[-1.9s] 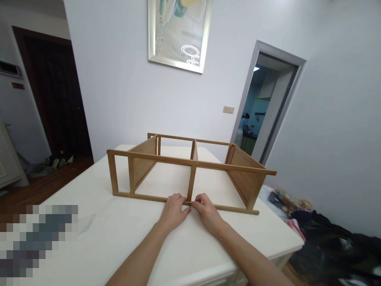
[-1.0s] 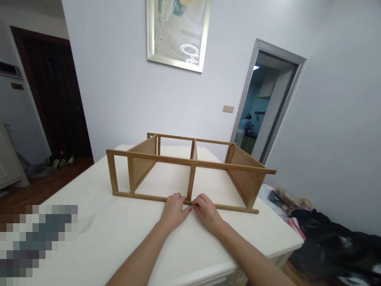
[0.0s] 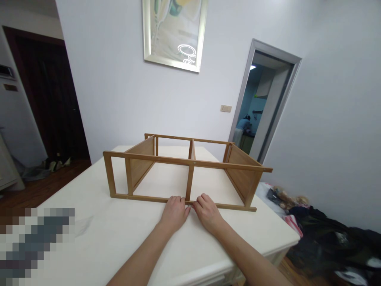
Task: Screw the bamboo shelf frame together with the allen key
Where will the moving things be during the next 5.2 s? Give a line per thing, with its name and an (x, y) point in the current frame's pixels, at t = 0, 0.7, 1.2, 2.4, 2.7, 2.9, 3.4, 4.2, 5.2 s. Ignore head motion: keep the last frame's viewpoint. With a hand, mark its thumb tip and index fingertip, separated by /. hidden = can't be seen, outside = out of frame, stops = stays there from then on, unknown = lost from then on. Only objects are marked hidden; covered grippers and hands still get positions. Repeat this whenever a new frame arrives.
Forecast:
bamboo shelf frame: (191, 168) (191, 168) (191, 168) (170, 166) (171, 165) (169, 165) (161, 163) stops
small metal allen key: (191, 205) (191, 206) (191, 205) (203, 216) (212, 212) (218, 212) (212, 220) (205, 220) (208, 220)
left hand: (188, 205)/(185, 204) (188, 205)/(185, 205) (188, 205)/(185, 203) (150, 193)/(155, 191) (188, 206)/(194, 202) (193, 211)/(200, 208) (177, 208)/(186, 207) (201, 219)/(199, 214) (202, 218)/(199, 215)
right hand: (194, 204)/(194, 209) (195, 205)/(195, 209) (196, 205)/(194, 209) (209, 216)/(205, 220) (216, 214)/(212, 216) (222, 212)/(218, 215) (218, 222)/(214, 225) (211, 220)/(207, 224) (214, 219)/(210, 221)

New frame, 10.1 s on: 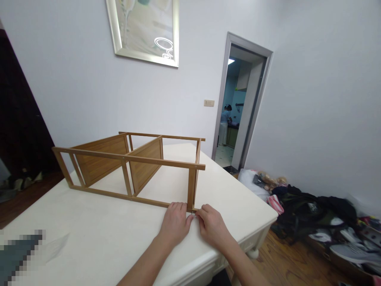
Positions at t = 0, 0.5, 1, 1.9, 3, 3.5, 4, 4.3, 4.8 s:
small metal allen key: (194, 213) (194, 214) (194, 214) (195, 214) (200, 204) (206, 176) (200, 168) (198, 167) (196, 166)
left hand: (190, 213)/(188, 210) (190, 213)/(188, 210) (190, 213)/(188, 211) (190, 214)/(188, 211) (186, 210)/(188, 214) (197, 175)/(196, 161) (196, 171)/(199, 164) stops
right hand: (202, 216)/(197, 219) (203, 216)/(197, 221) (204, 217)/(197, 221) (203, 216)/(197, 219) (207, 204)/(202, 205) (213, 176)/(211, 178) (205, 168)/(200, 171) (204, 166)/(200, 171) (203, 163)/(199, 170)

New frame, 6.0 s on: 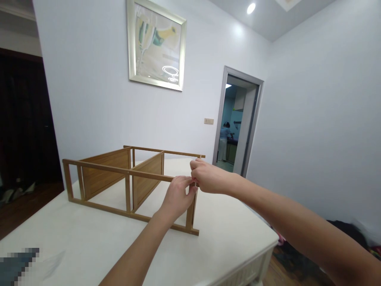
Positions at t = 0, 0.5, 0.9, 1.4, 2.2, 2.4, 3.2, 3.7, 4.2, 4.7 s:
small metal allen key: (195, 181) hidden hidden hidden hidden hidden hidden (154, 228) (140, 258) (138, 260)
left hand: (193, 185)/(198, 185) (196, 185)/(198, 188) (196, 186)/(200, 186) (197, 186)/(199, 185) (189, 191)/(196, 180) (175, 208)/(185, 196) (169, 223)/(174, 214) (163, 220)/(165, 220) (137, 212)/(141, 208) (141, 213)/(145, 210)

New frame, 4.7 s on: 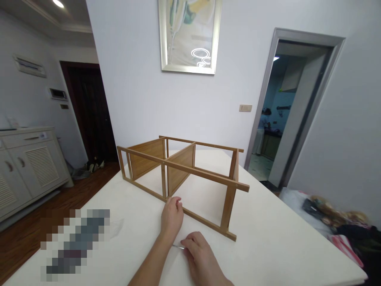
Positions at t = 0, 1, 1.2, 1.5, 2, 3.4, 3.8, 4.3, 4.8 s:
bamboo shelf frame: (176, 169) (199, 168) (199, 167) (198, 167) (199, 167) (213, 161) (211, 150) (207, 153) (206, 155)
small metal allen key: (179, 246) (176, 244) (177, 245) (157, 233) hidden hidden hidden hidden hidden
left hand: (178, 202)/(181, 199) (185, 217)/(190, 211) (170, 247)/(178, 240) (150, 234)/(151, 242) (150, 205)/(150, 206) (175, 187)/(173, 181) (180, 145)/(178, 144) (180, 133)/(180, 130) (180, 134)/(180, 128)
right hand: (191, 247)/(180, 244) (254, 206)/(247, 203) (253, 205)/(246, 200) (250, 206)/(244, 199) (245, 203)/(238, 197) (282, 178)/(277, 180) (263, 142)/(259, 146) (246, 133)/(244, 132) (240, 134)/(241, 129)

